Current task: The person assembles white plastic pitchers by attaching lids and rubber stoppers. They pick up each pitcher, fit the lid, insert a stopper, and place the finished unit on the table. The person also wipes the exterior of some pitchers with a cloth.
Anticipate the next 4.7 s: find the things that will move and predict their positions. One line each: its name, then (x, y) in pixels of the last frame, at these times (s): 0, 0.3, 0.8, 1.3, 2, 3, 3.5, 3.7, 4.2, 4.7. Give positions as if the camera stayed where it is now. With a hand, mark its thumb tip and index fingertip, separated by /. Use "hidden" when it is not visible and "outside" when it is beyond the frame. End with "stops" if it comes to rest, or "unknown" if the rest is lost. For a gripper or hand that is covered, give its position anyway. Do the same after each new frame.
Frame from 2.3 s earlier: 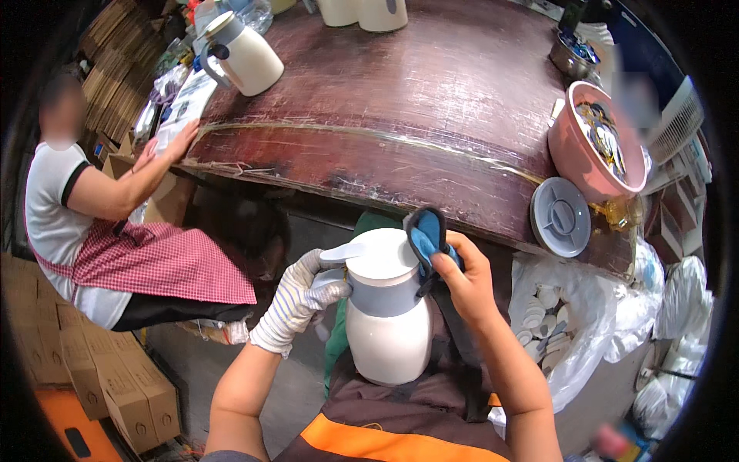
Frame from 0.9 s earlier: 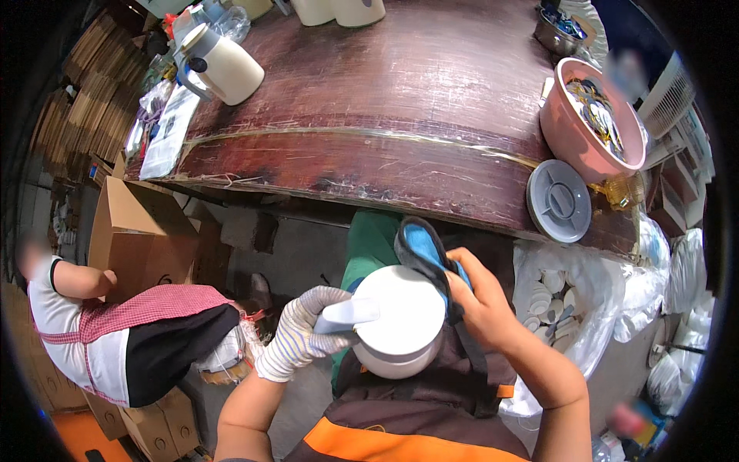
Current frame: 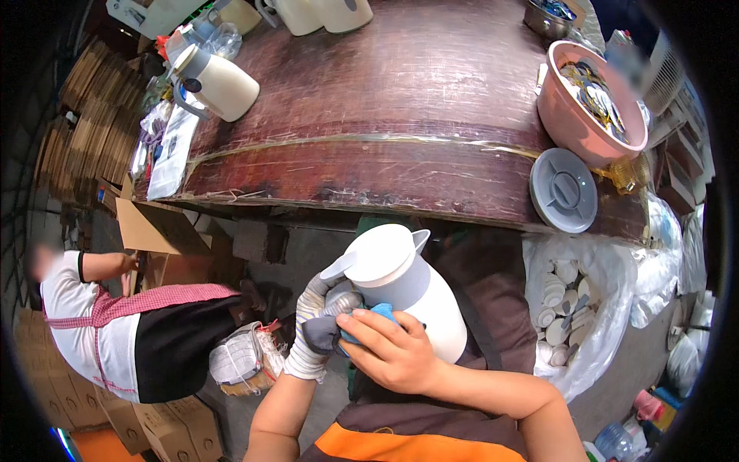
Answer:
white pitcher with grey collar: (410, 295) (401, 286) (389, 313) (391, 303) (238, 155) (228, 101) (211, 91) stops
white pitcher with grey collar: (343, 14) (343, 14) (343, 14) (343, 14) (343, 14) (343, 14) (343, 14) outside (387, 62) (492, 280)
blue and grey cloth: (352, 326) (356, 296) (389, 256) (505, 110) (511, 112) stops
left hand: (352, 293)/(349, 261) (348, 284)/(345, 254) (347, 289)/(345, 267) (354, 285)/(342, 266) (165, 180)/(179, 193) (266, 119)/(258, 124) (346, 33)/(332, 30) outside (270, 60)/(274, 53) (413, 283)/(415, 258)
right hand: (359, 350)/(345, 340) (374, 322)/(362, 308) (394, 269)/(401, 251) (512, 134)/(525, 102) (481, 180)/(487, 189) (465, 205)/(475, 205) (469, 212)/(477, 210) (464, 215)/(473, 214) (471, 207)/(480, 210) (561, 308)/(576, 302)

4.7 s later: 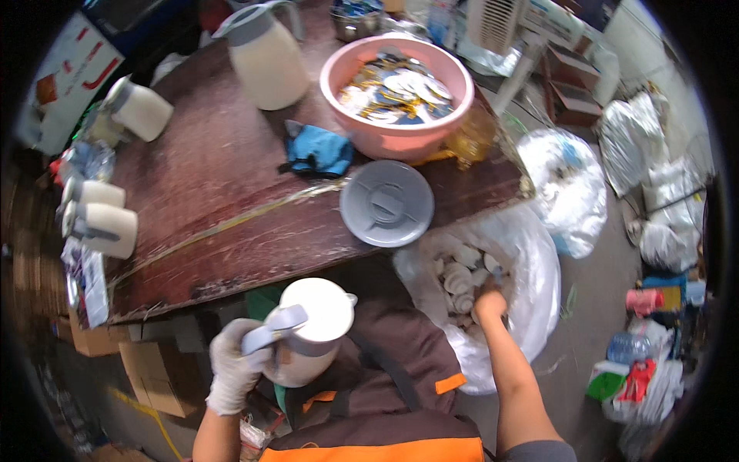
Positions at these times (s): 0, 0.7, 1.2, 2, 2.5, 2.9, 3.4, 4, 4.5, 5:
white pitcher with grey collar: (306, 335) (296, 349) (223, 350) (127, 213) stops
white pitcher with grey collar: (266, 58) (266, 58) (266, 58) (266, 58) (266, 58) (275, 59) (229, 224) (313, 357) (291, 341) (316, 354)
left hand: (268, 348)/(262, 328) (298, 361)/(294, 342) (188, 367)/(197, 349) (114, 254)/(108, 259) (180, 209)/(162, 195) (251, 47)/(241, 31) (245, 258)/(237, 244) (291, 313)/(281, 311) (252, 313)/(269, 323) (290, 344)/(296, 343)
right hand: (478, 287)/(493, 274) (447, 278)/(434, 267) (436, 280)/(439, 268) (355, 287)/(356, 282) (298, 254)/(295, 248) (301, 261)/(297, 255) (311, 215)/(307, 205) (429, 285)/(431, 277) (439, 278)/(443, 262) (380, 315)/(379, 239)

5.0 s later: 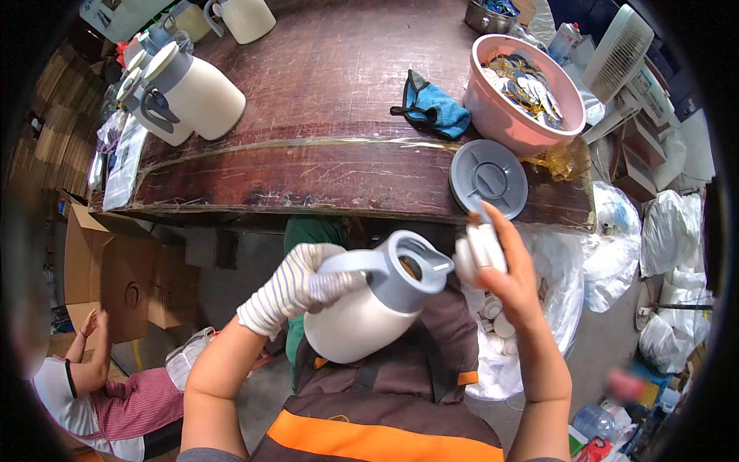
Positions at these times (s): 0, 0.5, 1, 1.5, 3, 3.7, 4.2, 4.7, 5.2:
white pitcher with grey collar: (369, 303) (342, 325) (371, 301) (365, 291) (365, 264) (363, 270) (344, 271) (348, 277) (333, 290)
white lid with grey lever: (479, 251) (291, 386) (386, 266) (390, 268) (354, 183) (343, 201) (312, 200) (311, 206) (307, 221)
round tag with gold string: hidden hidden hidden hidden (552, 98) (383, 272) (324, 247) (343, 245) (416, 271)
left hand: (366, 279)/(363, 281) (369, 274)/(371, 255) (375, 292)/(381, 256) (363, 282)/(360, 257) (362, 269)/(369, 260) (360, 278)/(364, 264) (314, 255)/(312, 243) (345, 272)/(342, 242) (309, 263)/(313, 243)
right hand: (476, 274)/(485, 206) (372, 386)/(332, 356) (410, 282)/(411, 220) (410, 277)/(420, 229) (568, 99)/(572, 95) (390, 274)/(388, 273) (401, 259)/(382, 240) (343, 265)/(356, 246) (401, 294)/(415, 281)

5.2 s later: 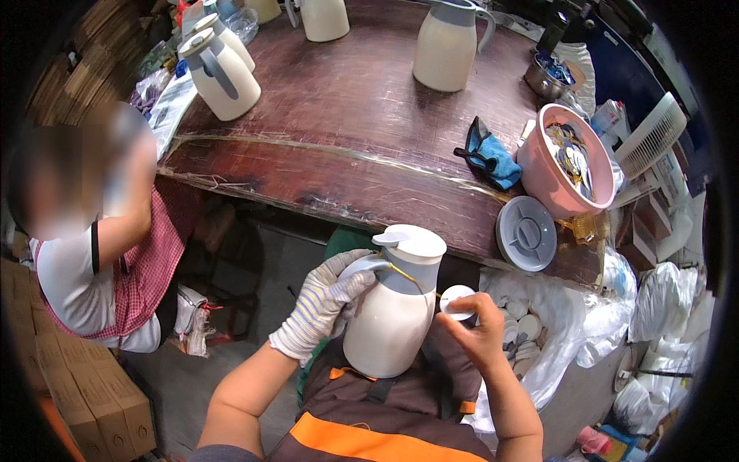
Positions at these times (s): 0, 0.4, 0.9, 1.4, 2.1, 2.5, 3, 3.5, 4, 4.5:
white pitcher with grey collar: (393, 306) (385, 308) (263, 189) (313, 214) (337, 213) (346, 230) (271, 147) (239, 90) (250, 87) (250, 87)
white pitcher with grey collar: (447, 46) (447, 46) (447, 46) (447, 46) (447, 46) (447, 46) (447, 46) (440, 66) (359, 216) (356, 265)
blue and grey cloth: (492, 156) (492, 156) (492, 156) (492, 156) (350, 264) (341, 258) (499, 143) (502, 158) stops
white lid with grey lever: (412, 241) (399, 250) (197, 130) (235, 140) (303, 161) (313, 173) (219, 88) (212, 49) (224, 44) (224, 44)
round tag with gold string: (457, 301) (431, 325) (185, 182) (215, 185) hidden hidden hidden hidden hidden hidden
left hand: (375, 277)/(375, 258) (372, 281)/(362, 259) (208, 188)/(198, 180) (220, 197)/(218, 192) (278, 212)/(274, 201) (282, 226)/(278, 213) (208, 157)/(193, 139) (224, 86)/(200, 86) (321, 163)/(310, 118) (303, 194)/(308, 188)
right hand: (440, 320)/(455, 310) (414, 341)/(427, 330) (444, 323)/(447, 306) (464, 251)/(470, 234) (396, 280)/(388, 258) (376, 271)/(365, 257) (498, 164)/(501, 145) (453, 70)/(463, 33) (439, 261)/(460, 217) (499, 336)/(503, 328)

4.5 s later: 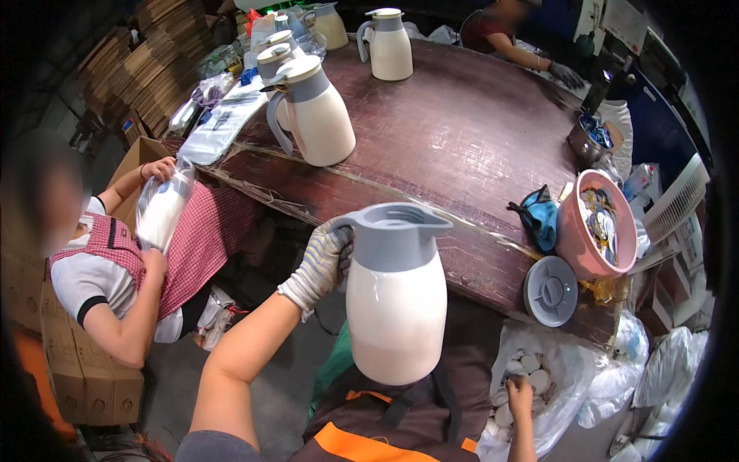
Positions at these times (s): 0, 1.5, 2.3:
white pitcher with grey collar: (396, 298) (404, 299) (426, 354)
left hand: (356, 227)/(361, 222) (353, 231)/(357, 231) (421, 342)/(427, 323)
right hand: (509, 385)/(515, 377) (493, 417)/(512, 401) (504, 369)/(521, 305)

